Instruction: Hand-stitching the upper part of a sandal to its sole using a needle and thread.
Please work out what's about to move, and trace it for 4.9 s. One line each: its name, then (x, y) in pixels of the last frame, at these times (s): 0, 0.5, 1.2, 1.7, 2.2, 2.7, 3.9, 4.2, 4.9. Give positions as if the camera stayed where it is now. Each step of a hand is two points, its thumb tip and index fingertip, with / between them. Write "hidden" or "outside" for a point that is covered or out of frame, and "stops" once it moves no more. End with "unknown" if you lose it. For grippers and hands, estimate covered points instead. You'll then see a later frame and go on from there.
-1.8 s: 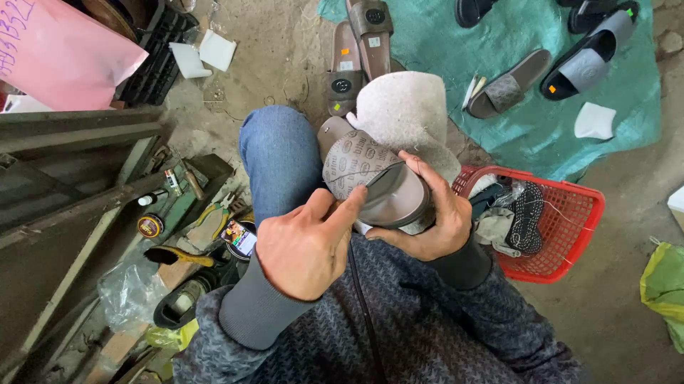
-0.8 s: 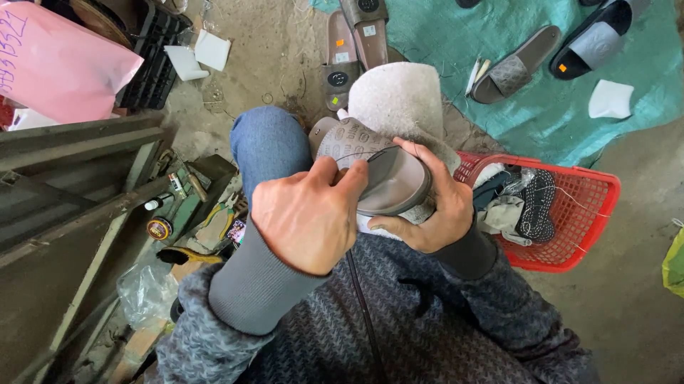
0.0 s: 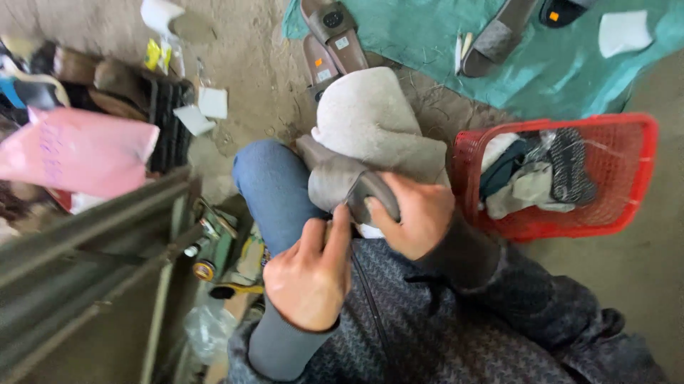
grey-brown patterned slide sandal: (344, 183) (323, 204) (332, 195) (327, 196) (329, 207) (323, 214) stops
stitching awl needle: (347, 198) (321, 220) hidden hidden (300, 226) (299, 225) (278, 266) (300, 259) (277, 288)
thin dark thread: (326, 182) (326, 182) (326, 182) (326, 182) (334, 196) (342, 211) (330, 212) (336, 206) hidden
left hand: (337, 238)/(343, 206) (300, 257)/(308, 228) (313, 225)/(327, 203) (312, 221)/(334, 203) (303, 239)/(301, 228) (295, 232)/(301, 234) (292, 274)/(271, 300) (312, 261)/(288, 288) (278, 300)/(265, 324)
right hand: (370, 200)/(374, 180) (339, 253)/(352, 206) (361, 215)/(362, 189) (363, 221)/(359, 191) (343, 277)/(348, 197) (345, 215)/(354, 214) (352, 203)/(342, 195) (352, 218)/(347, 212) (367, 240)/(355, 247)

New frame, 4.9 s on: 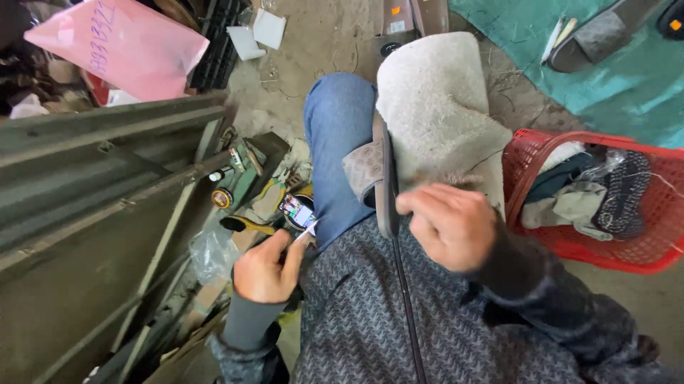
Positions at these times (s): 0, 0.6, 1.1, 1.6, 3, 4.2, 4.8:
grey-brown patterned slide sandal: (377, 174) (377, 174) (361, 160) (364, 167) (378, 150) (390, 146) (401, 166)
stitching awl needle: (305, 233) (331, 202) (313, 224) (337, 208) (342, 206) (374, 201) (359, 203)
left hand: (304, 244)/(286, 263) (331, 204)/(322, 226) (331, 213)/(314, 235) (335, 197)/(342, 192) (371, 202)/(383, 195) (392, 198)/(397, 173) (381, 199)/(385, 182)
right hand: (421, 208)/(406, 212) (364, 207)/(361, 189) (352, 182)/(355, 184) (356, 202)/(365, 169) (558, 124)/(570, 120) (418, 206)/(452, 199) (420, 198)/(425, 180)

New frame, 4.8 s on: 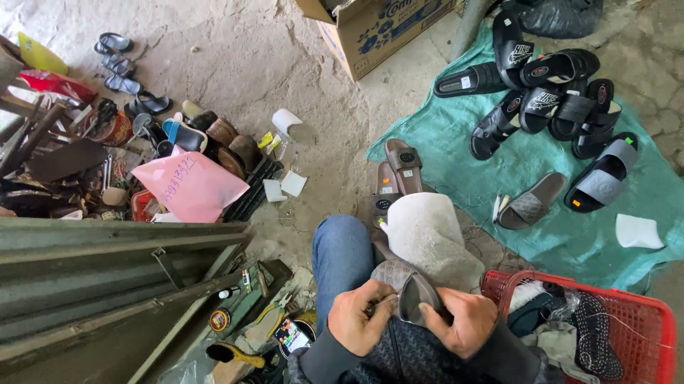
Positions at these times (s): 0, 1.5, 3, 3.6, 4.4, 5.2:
grey-brown patterned slide sandal: (404, 283) (416, 272) (415, 275) (397, 280) (396, 267) (387, 276)
stitching awl needle: (374, 307) (420, 292) (429, 284) (409, 287) hidden (371, 279)
left hand: (392, 304)/(394, 291) (395, 316)/(408, 293) (410, 312)/(421, 287) (382, 308)/(400, 288) (399, 280)/(415, 270) (365, 283)/(367, 281)
right hand: (422, 307)/(423, 295) (439, 292)/(433, 300) (444, 299)/(452, 292) (410, 323)/(424, 290) (424, 298)/(426, 282) (468, 259)/(463, 253)

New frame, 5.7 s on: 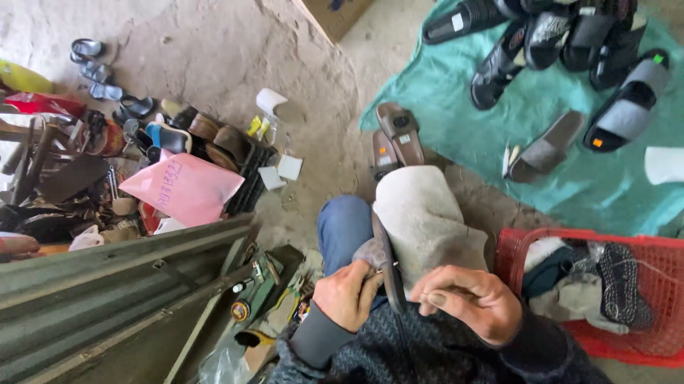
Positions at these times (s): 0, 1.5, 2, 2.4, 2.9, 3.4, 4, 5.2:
stitching awl needle: (376, 271) (326, 307) (329, 295) (330, 296) (358, 289) (355, 319) (391, 313) (343, 306)
thin dark thread: (408, 277) hidden hidden hidden hidden hidden (367, 290) hidden
left hand: (379, 278)/(366, 284) (336, 316)/(318, 317) (341, 295)/(331, 310) (345, 287)/(343, 293) (352, 282)/(359, 278) (361, 311)/(360, 337) (386, 297)/(376, 292) (363, 294)/(372, 288)
right hand: (432, 296)/(419, 300) (413, 301)/(401, 309) (386, 315)/(380, 277) (377, 299)/(379, 257) (380, 306)/(384, 260) (373, 312)/(355, 271) (381, 309)/(390, 256) (527, 212)/(537, 252)

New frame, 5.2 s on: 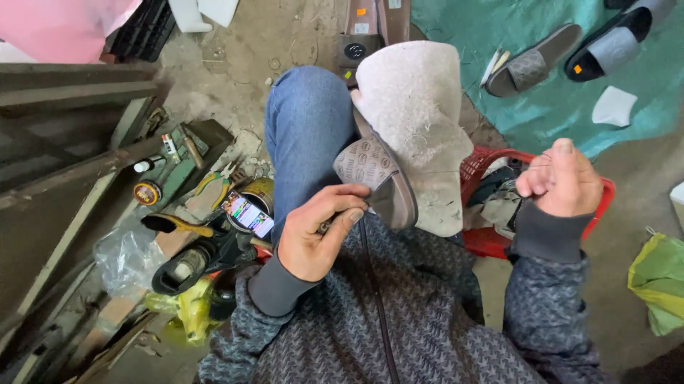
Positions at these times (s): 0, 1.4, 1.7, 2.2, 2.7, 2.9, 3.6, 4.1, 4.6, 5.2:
grey-brown patterned slide sandal: (374, 171) (385, 163) (391, 167) (392, 160) (394, 158) (394, 158) (366, 159) (370, 162) (365, 161) (364, 163)
stitching awl needle: (325, 226) (399, 231) (340, 190) (402, 175) (412, 168) (415, 168) (369, 180) hidden hidden hidden
left hand: (355, 214)/(365, 207) (414, 206)/(421, 197) (346, 200)/(351, 180) (373, 211)/(388, 186) (390, 196)/(403, 177) (392, 198)/(405, 178) (348, 209)/(356, 178) (361, 189)/(375, 167) (346, 197)/(350, 178) (358, 187)/(343, 187)
right hand: (565, 142)/(549, 187) (424, 213)/(429, 216) (441, 204)/(436, 223) (451, 188)/(444, 211) (453, 188)/(441, 210) (451, 189)/(445, 214) (387, 198)/(391, 169) (382, 202)/(394, 165) (491, 137)/(514, 118) (432, 198)/(422, 205)

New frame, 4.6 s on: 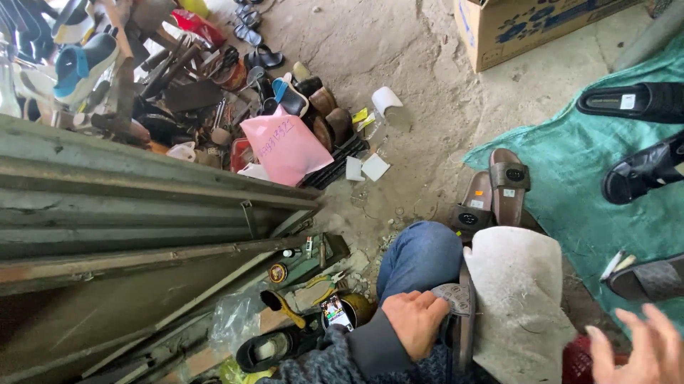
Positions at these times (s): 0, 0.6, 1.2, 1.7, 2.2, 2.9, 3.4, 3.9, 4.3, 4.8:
grey-brown patterned slide sandal: (460, 304) (457, 305) (458, 308) (456, 304) (447, 306) (445, 312) (444, 308) stops
stitching awl needle: hidden hidden hidden hidden (420, 321) (404, 319) (413, 319) (422, 319) stops
left hand: (436, 327)/(443, 312) (449, 321)/(436, 317) (453, 327)/(440, 320) (449, 326)/(442, 313) (441, 327)/(406, 328) (411, 330)/(399, 318) (426, 339)/(423, 321) (437, 326)/(422, 320) (435, 329)/(415, 323) (433, 329)/(415, 322)
right hand: (594, 324)/(620, 313) (522, 363)/(510, 366) (494, 325)/(486, 315) (508, 325)/(503, 302) (487, 323)/(481, 300) (439, 381)/(439, 309) (431, 377)/(438, 304) stops

